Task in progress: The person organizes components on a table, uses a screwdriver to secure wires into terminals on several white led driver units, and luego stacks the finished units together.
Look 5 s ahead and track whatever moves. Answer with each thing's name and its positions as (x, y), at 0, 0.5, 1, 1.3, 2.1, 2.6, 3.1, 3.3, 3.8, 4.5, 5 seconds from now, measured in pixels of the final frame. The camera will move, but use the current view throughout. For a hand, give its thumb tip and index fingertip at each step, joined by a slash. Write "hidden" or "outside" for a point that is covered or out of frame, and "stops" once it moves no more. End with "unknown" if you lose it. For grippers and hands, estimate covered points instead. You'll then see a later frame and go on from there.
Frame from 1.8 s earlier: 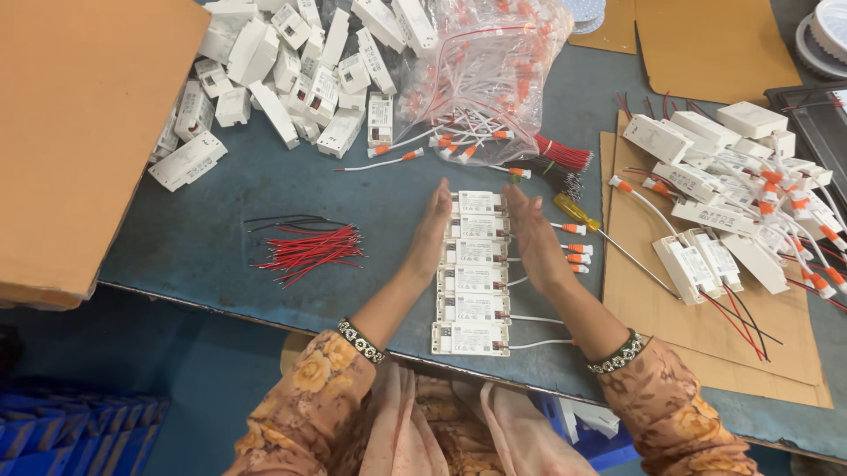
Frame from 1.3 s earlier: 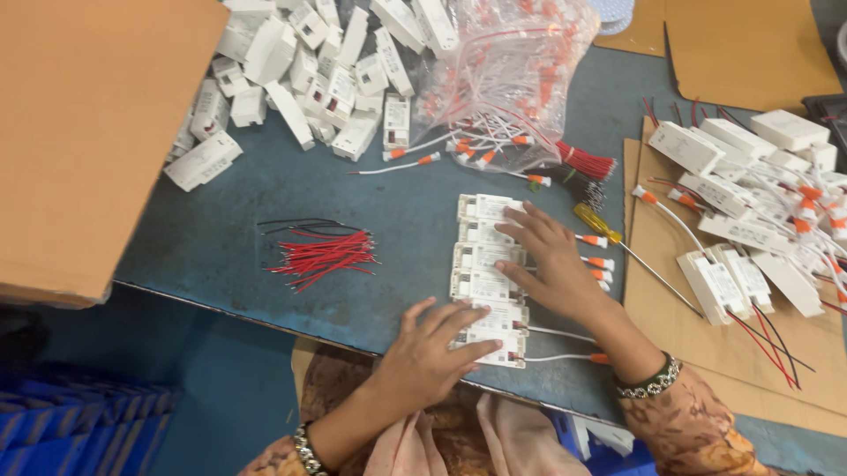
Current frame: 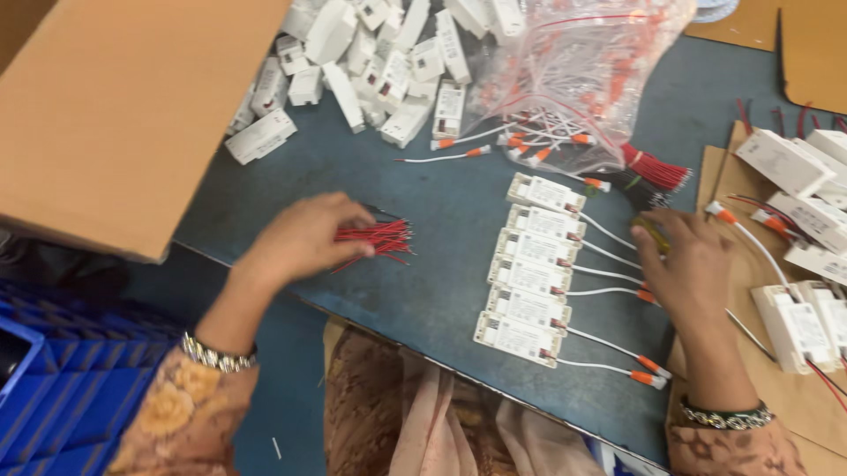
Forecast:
small bunch of red wires: (371, 239) (417, 233) (405, 242) (418, 240) (420, 249) (419, 250) (422, 263) (430, 267) (414, 222) (419, 232) (437, 255)
loose pile of red wires: (381, 231) (424, 225) (410, 228) (409, 219) (391, 217) (375, 212) stops
left hand: (369, 254)/(365, 226) (407, 248)/(407, 230) (389, 239)/(389, 216) (408, 257)/(404, 237) (408, 271)/(410, 243) (415, 281)/(415, 232) (418, 278)/(420, 241) (412, 275)/(412, 259) (413, 236)/(406, 222) (440, 235)/(427, 242) (453, 256)/(446, 250)
right hand: (636, 233)/(645, 220) (644, 232)/(655, 218) (639, 241)/(655, 219) (638, 242)/(654, 221) (637, 243)/(652, 222) (633, 246)/(648, 226) (634, 248)/(648, 228) (633, 246)/(648, 227) (633, 249)/(648, 227) (627, 242)/(640, 221) (642, 250)/(657, 232)

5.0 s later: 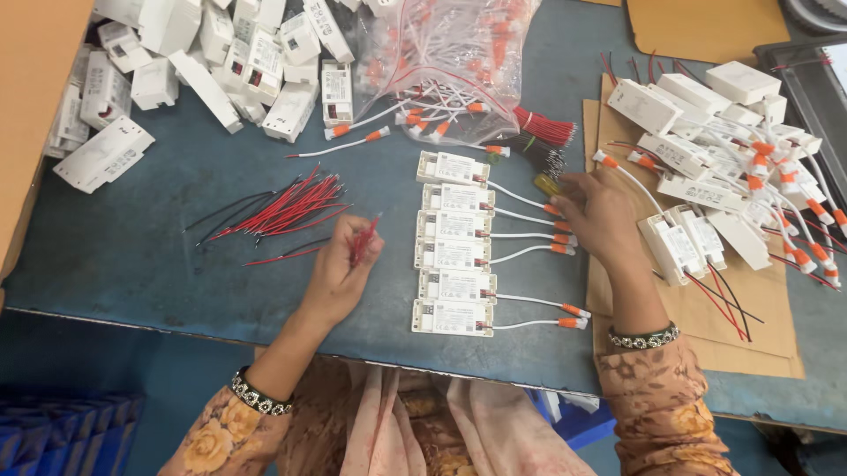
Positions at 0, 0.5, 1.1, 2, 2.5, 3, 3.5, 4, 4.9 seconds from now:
yellow-handled screwdriver: (582, 212) (626, 199) (574, 297) (533, 294) (544, 304) (525, 304) (515, 317) (506, 314) (505, 246)
small bunch of red wires: (361, 242) (365, 244) (406, 315) (418, 315) (419, 317) (422, 317) (424, 317) (430, 316) (406, 272)
left hand: (379, 241)/(370, 236) (388, 252)/(387, 239) (413, 329)/(417, 310) (418, 326)/(415, 307) (419, 327)/(416, 310) (421, 326)/(416, 311) (425, 327)/(417, 313) (425, 328)/(421, 309) (416, 284)/(406, 268)
right hand: (556, 200)/(566, 181) (661, 169)/(668, 155) (708, 281)/(612, 292) (621, 311)/(590, 273) (640, 325)/(595, 299) (601, 318)/(571, 303) (596, 340)/(568, 315) (569, 337)/(556, 307) (577, 233)/(560, 216)

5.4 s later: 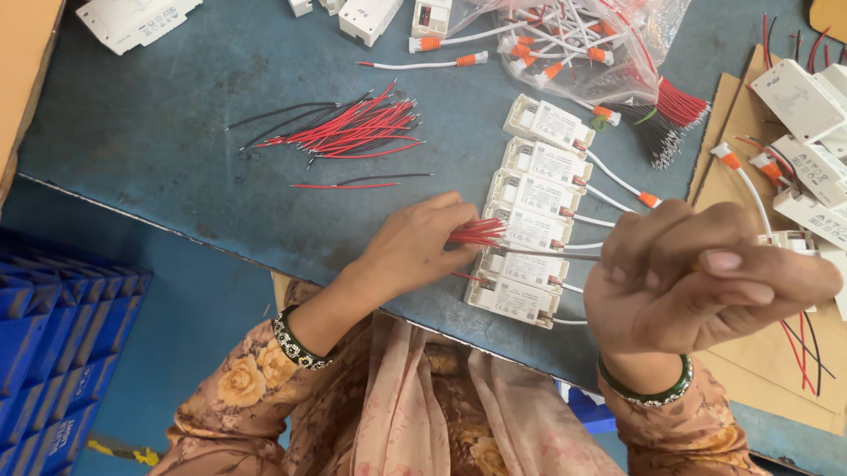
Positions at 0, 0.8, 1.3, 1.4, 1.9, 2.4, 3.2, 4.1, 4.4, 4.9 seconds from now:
yellow-handled screwdriver: (642, 262) (597, 290) (587, 289) (583, 287) (732, 248) (638, 251) (617, 271) (612, 276) (632, 262) (650, 195)
small bunch of red wires: (474, 233) (458, 224) (457, 234) (453, 233) (476, 233) (478, 236) (484, 243) (483, 242) (471, 228) (440, 155)
left hand: (473, 251)/(468, 229) (490, 249)/(488, 239) (490, 262)/(491, 256) (488, 267)/(494, 257) (482, 247)/(469, 231) (477, 251)/(467, 236) (479, 258)/(468, 238) (478, 258)/(467, 237) (472, 236)/(465, 225) (434, 167)/(448, 139)
right hand: (762, 298)/(733, 258) (533, 270)/(563, 251) (539, 264)/(562, 258) (545, 264)/(560, 262) outside/(820, 247) (819, 245)/(717, 243) (753, 285)/(696, 272) (735, 284)/(679, 275) (790, 259)/(703, 256) (846, 142)/(738, 176)

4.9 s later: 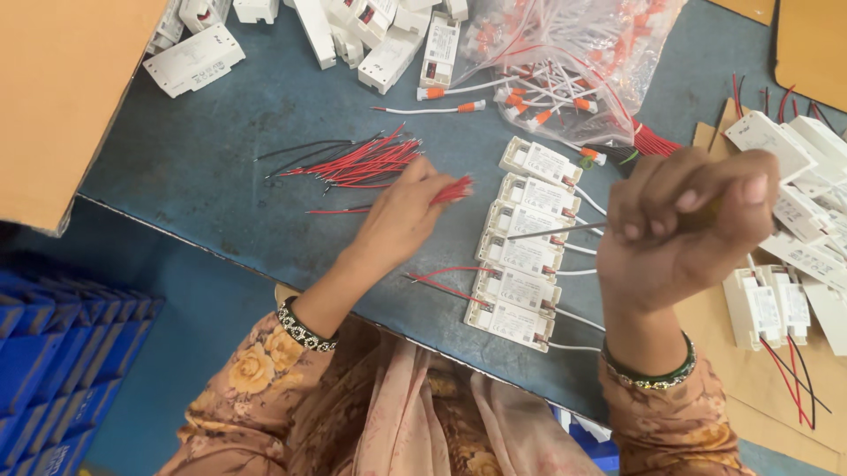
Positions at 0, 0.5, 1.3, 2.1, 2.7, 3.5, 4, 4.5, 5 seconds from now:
yellow-handled screwdriver: (622, 221) (611, 219) (607, 226) (640, 201) (627, 193) (606, 195) (676, 157) (649, 145) (634, 146)
small bunch of red wires: (450, 193) (468, 215) (484, 228) (490, 182) (492, 186) (503, 197) (506, 149) (503, 157) (503, 157)
left hand: (444, 203)/(457, 180) (475, 231)/(465, 212) (486, 246)/(476, 231) (496, 194)/(491, 181) (496, 203)/(485, 192) (500, 210)/(495, 197) (510, 159)/(497, 155) (513, 169)/(503, 162) (506, 172)/(498, 163)
right hand: (761, 176)/(692, 206) (733, 177)/(671, 208) (721, 190)/(672, 215) (778, 176)/(707, 194) (760, 167)/(693, 186) (715, 172)/(673, 189) (835, 113)/(761, 141) (774, 101)/(713, 137) (755, 103)/(697, 139)

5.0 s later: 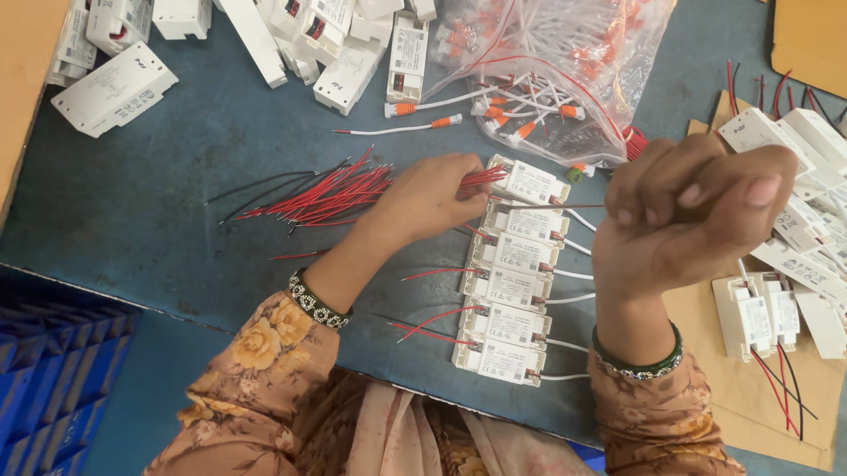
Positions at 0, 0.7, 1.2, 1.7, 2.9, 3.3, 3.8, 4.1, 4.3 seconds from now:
yellow-handled screwdriver: (625, 206) (618, 203) (619, 205) (631, 205) (629, 153) (622, 152) (607, 150) stops
small bunch of red wires: (479, 180) (500, 186) (512, 192) (514, 158) (507, 124) (507, 122) (502, 125) (506, 131) (507, 151)
left hand: (482, 199)/(474, 186) (488, 204)/(480, 193) (496, 204)/(485, 195) (464, 132)/(460, 126) (488, 149)/(484, 123) (487, 149)/(485, 121) (490, 149)/(491, 114) (492, 151)/(493, 116) (492, 151)/(488, 126)
right hand: (774, 181)/(698, 197) (759, 178)/(688, 197) (757, 178)/(692, 200) (787, 165)/(702, 186) (782, 107)/(698, 138) (765, 115)/(688, 140) (738, 109)/(669, 139) stops

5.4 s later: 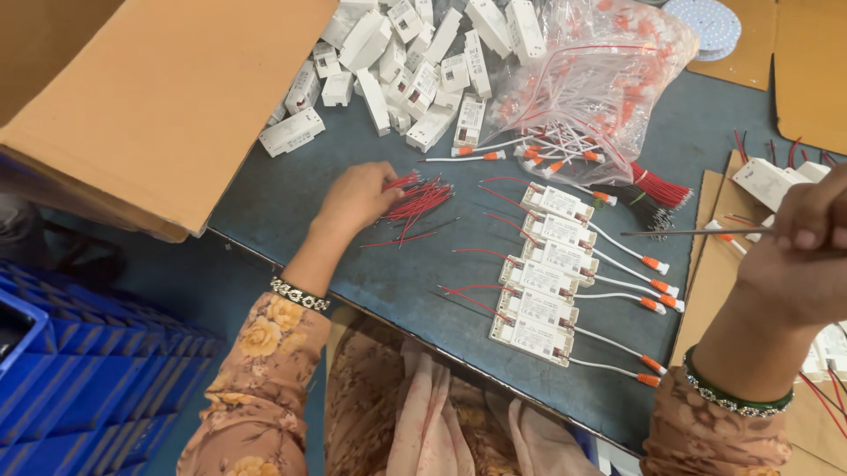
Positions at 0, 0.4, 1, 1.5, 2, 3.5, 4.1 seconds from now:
yellow-handled screwdriver: (768, 231) (764, 229) (759, 229) (752, 227) (754, 228) (748, 228) (612, 290)
small bunch of red wires: (400, 184) (431, 181) stops
thin black wire: (426, 230) (426, 230) (440, 221) (444, 220) (443, 179) (465, 180) (483, 300)
left hand: (399, 194)/(390, 184) (419, 196)/(415, 180) (423, 211)/(424, 207) (435, 235)/(429, 223) (441, 212)/(442, 209) (457, 185)/(451, 181) (488, 310)/(486, 296)
right hand: outside/(838, 248) outside/(810, 254) outside/(795, 246) outside/(791, 252) (845, 221)/(793, 248) (839, 219)/(785, 250) (729, 250)/(677, 281)

